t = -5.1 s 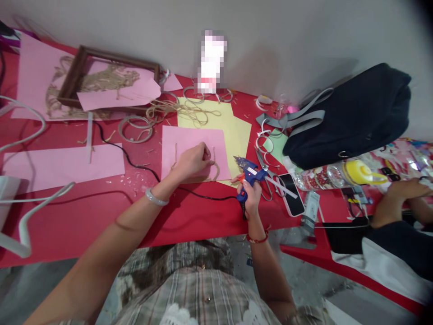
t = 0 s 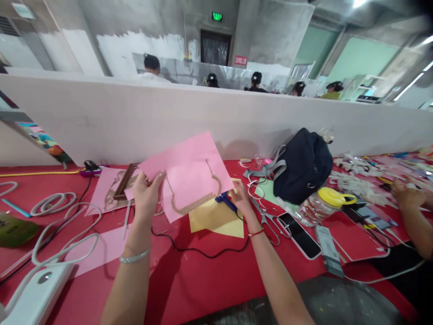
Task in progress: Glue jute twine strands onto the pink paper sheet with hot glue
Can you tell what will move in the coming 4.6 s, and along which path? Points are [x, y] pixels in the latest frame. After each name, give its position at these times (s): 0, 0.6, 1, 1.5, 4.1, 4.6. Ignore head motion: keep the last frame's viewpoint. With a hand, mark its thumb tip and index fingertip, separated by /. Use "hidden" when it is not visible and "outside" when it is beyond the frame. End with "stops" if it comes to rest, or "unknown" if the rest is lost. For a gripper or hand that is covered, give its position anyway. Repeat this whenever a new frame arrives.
pink paper sheet with twine outline: [187, 176] [207, 152] [189, 160] [189, 159] [190, 145] [201, 147]
blue hot glue gun: [227, 200] [226, 185] stops
left hand: [165, 171]/[158, 169] [190, 180]/[193, 174] [209, 184]/[210, 189] [212, 188]/[215, 198] [188, 174]/[187, 176] [190, 173]/[188, 178]
right hand: [225, 182]/[226, 184] [226, 158]/[225, 160] [231, 161]/[233, 148] [217, 168]/[221, 168] [197, 167]/[207, 154] [195, 171]/[203, 186]

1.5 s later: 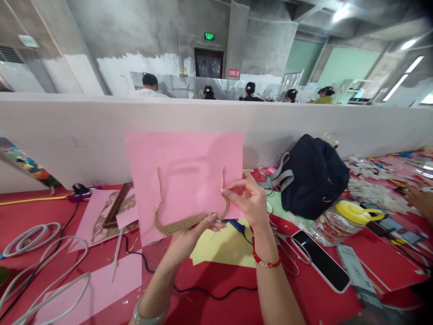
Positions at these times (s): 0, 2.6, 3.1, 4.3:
pink paper sheet with twine outline: [187, 183] [188, 166] [201, 167] [208, 165]
left hand: [216, 214]/[220, 226] [187, 199]/[187, 199] [190, 199]/[188, 202] [177, 201]/[170, 183]
right hand: [221, 190]/[226, 190] [197, 190]/[208, 172] [195, 195]/[205, 211] [203, 192]/[214, 206]

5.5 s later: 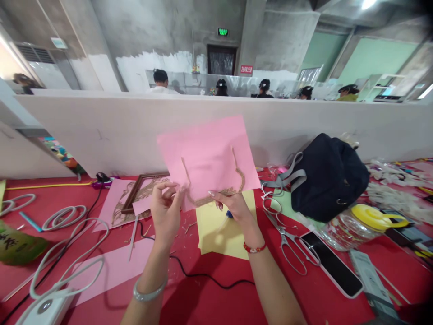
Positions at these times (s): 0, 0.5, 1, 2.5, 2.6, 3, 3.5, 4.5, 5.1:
pink paper sheet with twine outline: [210, 162] [208, 166] [210, 174] hidden hidden [223, 210] [225, 215] [232, 212] [228, 228]
blue hot glue gun: [229, 214] [229, 214] [229, 214] hidden hidden [312, 208] [316, 208] [310, 211] [300, 257]
left hand: [187, 187]/[175, 188] [191, 190]/[171, 183] [196, 195]/[185, 186] unknown
right hand: [206, 193]/[218, 204] [213, 188]/[217, 194] [229, 187]/[228, 183] unknown

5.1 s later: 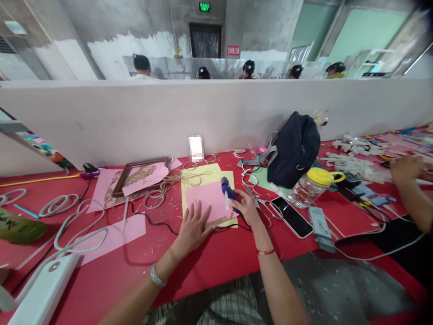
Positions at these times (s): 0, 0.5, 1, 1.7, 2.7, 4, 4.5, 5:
pink paper sheet with twine outline: [210, 202] [208, 207] [214, 215] [202, 222] [219, 205] stops
blue hot glue gun: [228, 191] [236, 212] [251, 208] [199, 199] [165, 223] [165, 228] stops
long loose jute twine: [184, 179] [184, 179] [184, 179] [184, 179] hidden [190, 166] [189, 162] [183, 167]
left hand: [214, 225]/[210, 206] [203, 222]/[206, 224] [215, 241]/[212, 218] [184, 245]/[187, 249] unknown
right hand: [227, 200]/[230, 193] [238, 219]/[234, 223] [256, 212]/[255, 221] [198, 208]/[205, 203] [164, 237]/[173, 220] [212, 145]/[217, 153] [212, 139]/[217, 145] [200, 153]/[202, 155]

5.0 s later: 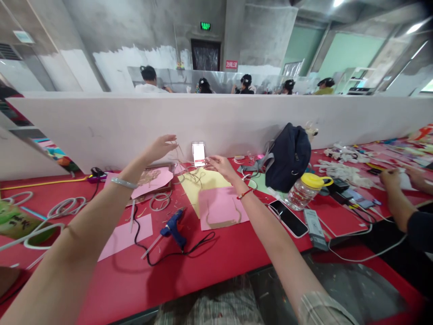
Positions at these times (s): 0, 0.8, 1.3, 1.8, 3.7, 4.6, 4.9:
long loose jute twine: [191, 172] [210, 172] [212, 176] [174, 150] [181, 179] [191, 186] [183, 187]
left hand: [179, 145]/[178, 137] [210, 182]/[209, 179] [203, 185]/[202, 179] unknown
right hand: [205, 159]/[207, 160] [205, 150]/[206, 152] [218, 154]/[223, 156] [196, 153]/[196, 145] [235, 159]/[235, 165] [261, 212]/[264, 207] [261, 211]/[265, 206]

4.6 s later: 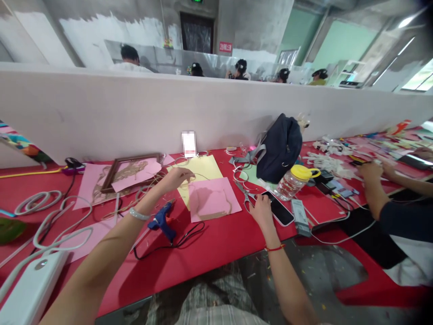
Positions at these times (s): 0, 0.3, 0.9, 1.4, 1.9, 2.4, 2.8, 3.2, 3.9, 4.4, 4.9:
long loose jute twine: [177, 179] [169, 180] [159, 183] [159, 183] [158, 183] [157, 185] [158, 185] [159, 185] [163, 183] [162, 185] [165, 178]
silver scissors: [248, 196] [249, 196] [228, 207] [209, 202] [203, 197] [206, 195] [211, 194] [214, 195] [248, 192] [252, 195] [252, 195]
left hand: [196, 175]/[193, 181] [194, 178]/[190, 183] [200, 175]/[193, 177] [204, 177]/[192, 175] [202, 179]/[189, 176] [202, 182]/[203, 187] [206, 182]/[194, 191] [208, 183]/[194, 190] [191, 173]/[189, 179] [205, 178]/[202, 189] unknown
right hand: [251, 203]/[254, 198] [251, 202]/[255, 197] [225, 206]/[219, 217] [208, 201]/[203, 217] [205, 196]/[202, 214] [215, 192]/[204, 215] [221, 191]/[204, 210] [228, 188]/[212, 214] [244, 196]/[250, 199] [202, 173]/[202, 184] [220, 176]/[219, 181]

